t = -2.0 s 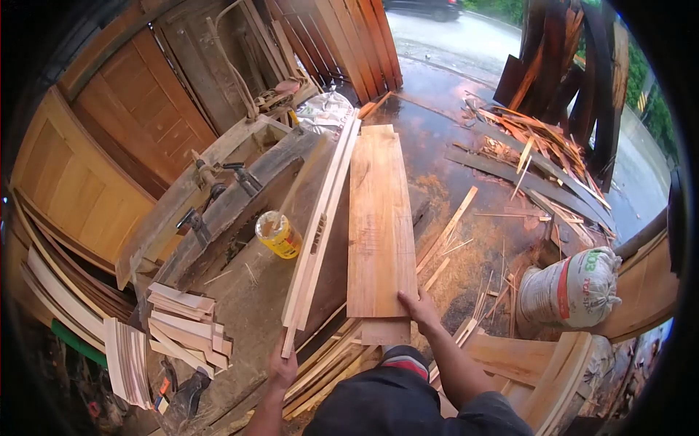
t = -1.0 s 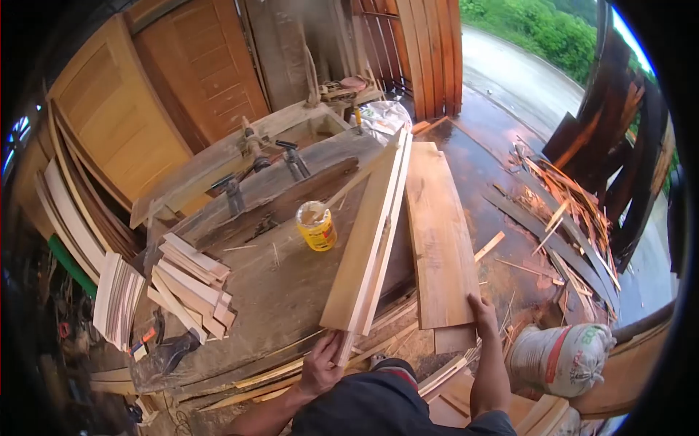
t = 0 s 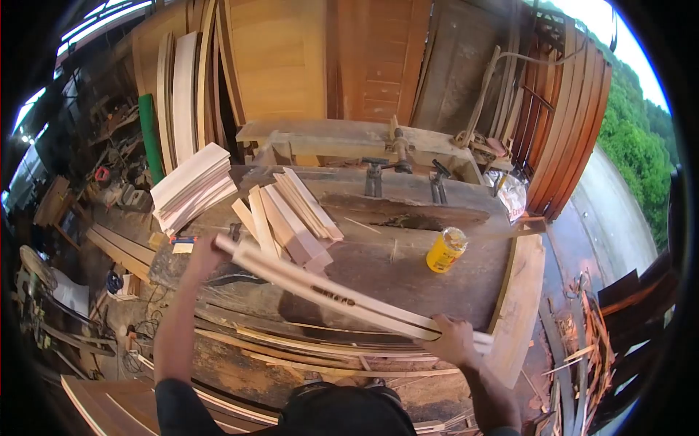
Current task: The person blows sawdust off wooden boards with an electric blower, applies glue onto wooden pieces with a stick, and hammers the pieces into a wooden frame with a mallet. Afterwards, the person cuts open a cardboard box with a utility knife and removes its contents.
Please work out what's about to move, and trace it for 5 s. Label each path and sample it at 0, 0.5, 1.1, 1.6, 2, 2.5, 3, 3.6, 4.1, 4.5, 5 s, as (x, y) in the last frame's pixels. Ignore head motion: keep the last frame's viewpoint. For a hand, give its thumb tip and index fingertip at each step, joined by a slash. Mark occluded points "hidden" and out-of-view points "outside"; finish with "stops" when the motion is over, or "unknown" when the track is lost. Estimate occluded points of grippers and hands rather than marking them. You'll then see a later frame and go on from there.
light wooden board with tenons: (344, 302) (370, 261) (370, 251) (366, 259) stops
yellow glue can: (446, 251) (446, 251) (446, 251) (443, 252) (415, 270) (281, 306) (238, 276) (201, 271) (239, 262) (291, 300) (295, 297)
thin wooden glue stick: (497, 232) (497, 232) (497, 232) (503, 238) (504, 258) (333, 328) (326, 400) (263, 387) (296, 343) (357, 388) (375, 382)
left hand: (230, 251)/(230, 241) (357, 342)/(340, 330) (345, 337)/(339, 338) (345, 350)/(343, 353) (345, 361)/(333, 356) (281, 331)/(265, 278) (248, 311)/(202, 287) (204, 311)/(164, 315) (249, 304)/(210, 238) (297, 318)/(281, 283) (299, 316)/(282, 283)
right hand: (419, 339)/(433, 323) (397, 291)/(400, 295) (459, 252)/(474, 214) (449, 254)/(457, 221) (424, 283)/(433, 228) (356, 360)/(363, 334) (298, 415)/(295, 398) outside/(272, 414) (311, 413)/(314, 399) (346, 429)/(355, 418) (367, 421)/(375, 408)

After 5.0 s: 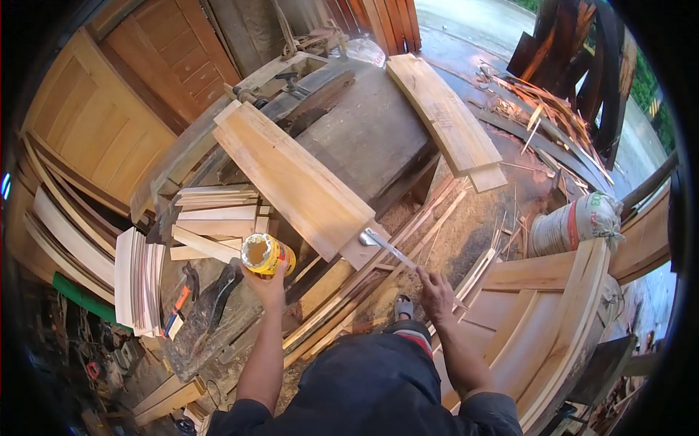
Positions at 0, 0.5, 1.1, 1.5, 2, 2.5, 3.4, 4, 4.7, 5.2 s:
light wooden board with tenons: (293, 180) (293, 180) (293, 180) (293, 180) (293, 180) (297, 178) (324, 138) (337, 150) stops
thin wooden glue stick: (395, 253) (393, 257) (394, 253) (368, 279) (398, 257) (400, 288) (466, 229) (430, 241) (401, 249) (404, 251)
left hand: (283, 263)/(247, 256) (295, 282)/(263, 267) (289, 297)/(288, 297) (295, 291)/(303, 300) (303, 269)/(314, 275) (313, 242)/(323, 244) (378, 180)/(341, 152) (361, 233)/(355, 224) (288, 278)/(282, 288) (278, 278)/(262, 273)
right hand: (427, 286)/(419, 269) (415, 296)/(411, 278) (412, 287)/(410, 271) (400, 311)/(392, 294) (414, 294)/(414, 277) (408, 307)/(406, 295) (471, 264)/(470, 253) (449, 278)/(445, 263) (416, 290)/(414, 275) (410, 287)/(411, 273)

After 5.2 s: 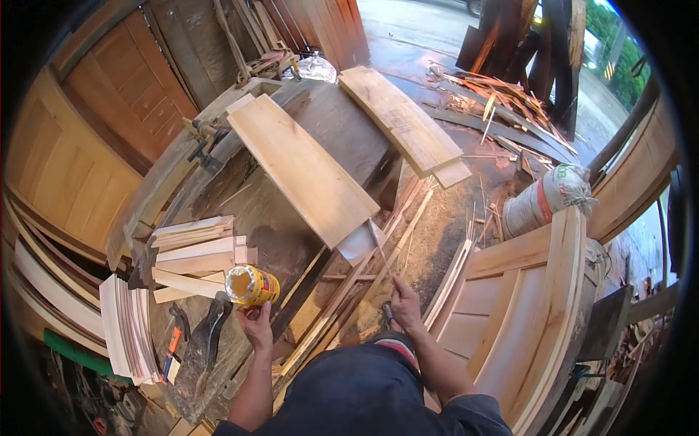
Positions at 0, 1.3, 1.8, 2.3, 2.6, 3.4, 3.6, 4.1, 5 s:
light wooden board with tenons: (304, 171) (304, 171) (304, 171) (304, 171) (304, 171) (304, 166) (388, 149) (340, 173) (321, 141)
yellow glue can: (252, 286) (252, 285) (252, 284) (252, 283) (252, 277) (320, 260) stops
thin wooden glue stick: (383, 256) (373, 266) (377, 281) (391, 250) (379, 285) (464, 264) (500, 274) (481, 210) (390, 203)
left hand: (266, 304)/(250, 302) (269, 299)/(240, 285) (271, 295)/(242, 281) (271, 293)/(243, 283) (272, 287)/(243, 276) (351, 218)/(367, 200) (452, 216)/(459, 204) (363, 186)/(354, 171) (375, 173)/(375, 147)
right hand: (396, 289)/(394, 277) (398, 300)/(392, 285) (400, 311)/(396, 295) (405, 286)/(403, 274) (392, 304)/(389, 292) (460, 301)/(461, 290) (487, 309)/(487, 301) (470, 253)/(473, 236) (374, 228)/(380, 212)

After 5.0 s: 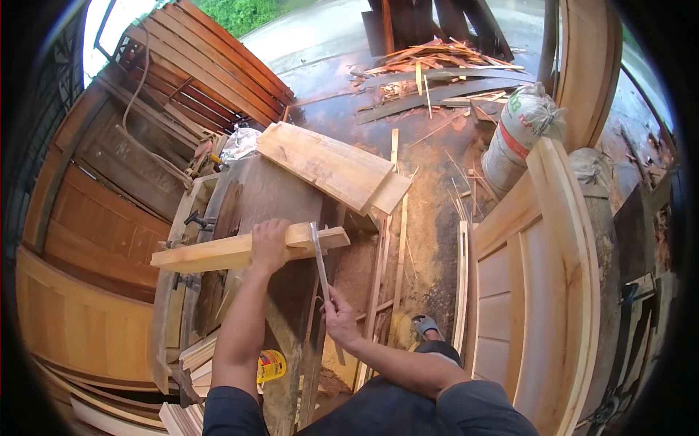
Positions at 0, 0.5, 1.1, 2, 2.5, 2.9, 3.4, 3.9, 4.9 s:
light wooden board with tenons: (242, 249) (242, 250) (184, 295) (211, 265) (320, 300) (370, 193) (502, 236) (469, 206) (475, 169)
knotty wooden board with tenons: (328, 167) (328, 167) (328, 167) (328, 167) (328, 167) (328, 167) (328, 167) (328, 167) (293, 186)
yellow glue can: (270, 366) (270, 366) (251, 370) (234, 330) (243, 329) stops
thin wooden glue stick: (323, 278) (321, 276) (222, 349) (202, 296) stops
left hand: (303, 250)/(289, 227) (290, 253)/(266, 228) (280, 380)/(251, 390) (238, 328)/(216, 340) (296, 314)/(328, 300) (367, 261)/(370, 238) (496, 258)/(507, 234) (441, 206)/(451, 188) (330, 255)/(332, 246)
right hand: (326, 302)/(326, 283) (324, 302)/(322, 284) (237, 333)/(237, 331) (250, 270)/(256, 247) (381, 331)/(392, 306) (487, 289)/(489, 260) (617, 246)/(590, 239) (505, 217)/(509, 212) (509, 159)/(508, 158)

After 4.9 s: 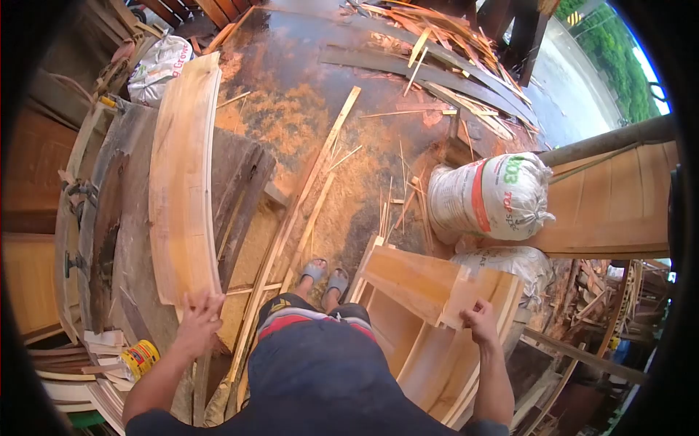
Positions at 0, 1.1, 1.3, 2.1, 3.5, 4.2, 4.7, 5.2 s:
light wooden board with tenons: (421, 286) (420, 281) (412, 281) (423, 281) (445, 272) (448, 288) (445, 304) (434, 286)
knotty wooden board with tenons: (183, 191) (174, 205) stops
left hand: (216, 339)/(218, 326) (266, 288)/(268, 283) (280, 283)/(281, 278) (287, 269)/(286, 261) (448, 280)/(439, 274) (457, 274)/(446, 270) (451, 289)/(437, 282) (441, 269)/(438, 263)
right hand: (463, 311)/(463, 303) (459, 310)/(459, 299) (446, 320)/(446, 309) (475, 315)/(475, 305) (429, 290)/(436, 292) (441, 286)/(443, 287) (446, 300)/(447, 302) (463, 330)/(461, 323)

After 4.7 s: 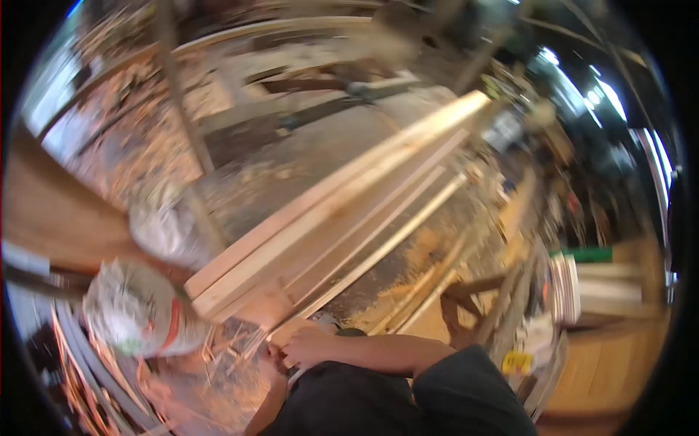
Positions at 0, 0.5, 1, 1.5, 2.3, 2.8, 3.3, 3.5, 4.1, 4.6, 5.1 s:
light wooden board with tenons: (286, 336) (285, 351) (313, 353) (300, 351) (298, 350) (302, 341) (300, 350) (299, 352) (294, 354) (287, 356) (301, 343)
dark wooden club mallet: hidden hidden hidden hidden hidden hidden (473, 268) (449, 289) (322, 359) (310, 360) (417, 311)
left hand: (272, 344)/(279, 352) (263, 348)/(261, 351) (295, 370)/(281, 359) (295, 371)/(283, 363) (291, 363)/(279, 358) (303, 353)/(279, 346) (290, 367)/(278, 354) (288, 369)/(277, 354) (285, 369)/(277, 355) (283, 365)/(272, 351) (283, 363)/(277, 353)
right hand: (298, 367)/(294, 357) (292, 320)/(285, 317) (529, 285)/(534, 282) (496, 215)/(497, 209) (485, 179)/(485, 170) (495, 244)/(496, 239) (472, 317)/(467, 309) (445, 367)/(432, 335) (355, 406)/(357, 388) (356, 402)/(358, 381) (417, 334)/(410, 342)

